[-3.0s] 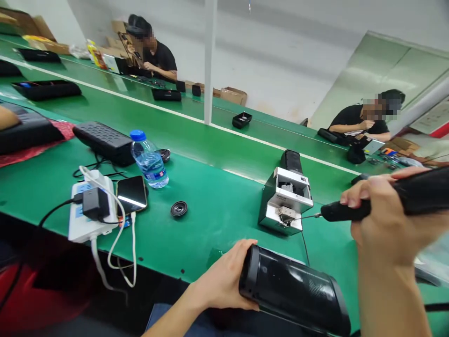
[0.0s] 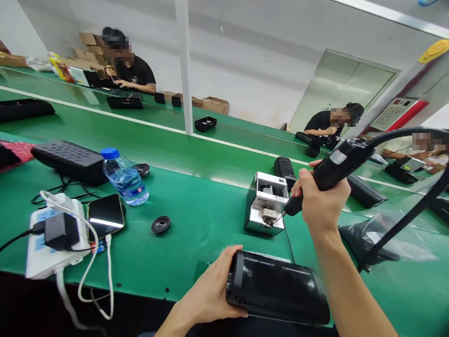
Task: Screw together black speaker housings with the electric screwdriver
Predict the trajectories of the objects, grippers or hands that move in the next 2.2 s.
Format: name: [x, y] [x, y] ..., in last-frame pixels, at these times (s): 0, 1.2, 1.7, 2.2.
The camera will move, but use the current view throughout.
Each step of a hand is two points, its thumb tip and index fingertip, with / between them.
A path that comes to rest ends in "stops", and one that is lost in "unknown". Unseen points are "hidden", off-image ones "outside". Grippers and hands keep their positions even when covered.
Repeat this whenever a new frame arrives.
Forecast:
black electric screwdriver: [328, 174] [389, 204] [419, 227] hidden
left hand: [240, 320]/[242, 247] [239, 314]/[242, 249] [237, 309]/[241, 248] [236, 310]/[241, 250]
right hand: [301, 169]/[312, 168] [354, 191]/[370, 185] [399, 207]/[420, 203] unknown

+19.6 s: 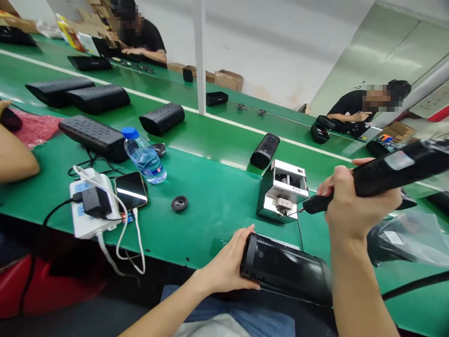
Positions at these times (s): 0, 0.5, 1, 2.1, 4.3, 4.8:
black electric screwdriver: [372, 179] [341, 188] [305, 200] hidden [327, 225] [341, 212]
left hand: [256, 294]/[254, 226] [261, 299]/[255, 227] [261, 295]/[256, 228] [258, 295]/[255, 229] [263, 301]/[256, 231] [264, 300]/[258, 230]

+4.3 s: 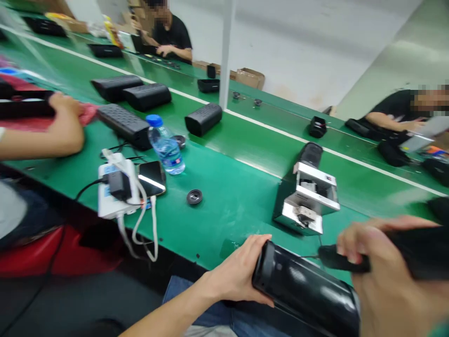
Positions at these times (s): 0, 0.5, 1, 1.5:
black electric screwdriver: [393, 255] [417, 240] [442, 226] outside
black speaker housing: [307, 288] [311, 288] [313, 295] [313, 295]
left hand: [278, 320]/[277, 239] [281, 319]/[279, 238] [277, 315]/[277, 238] [275, 311]/[277, 239]

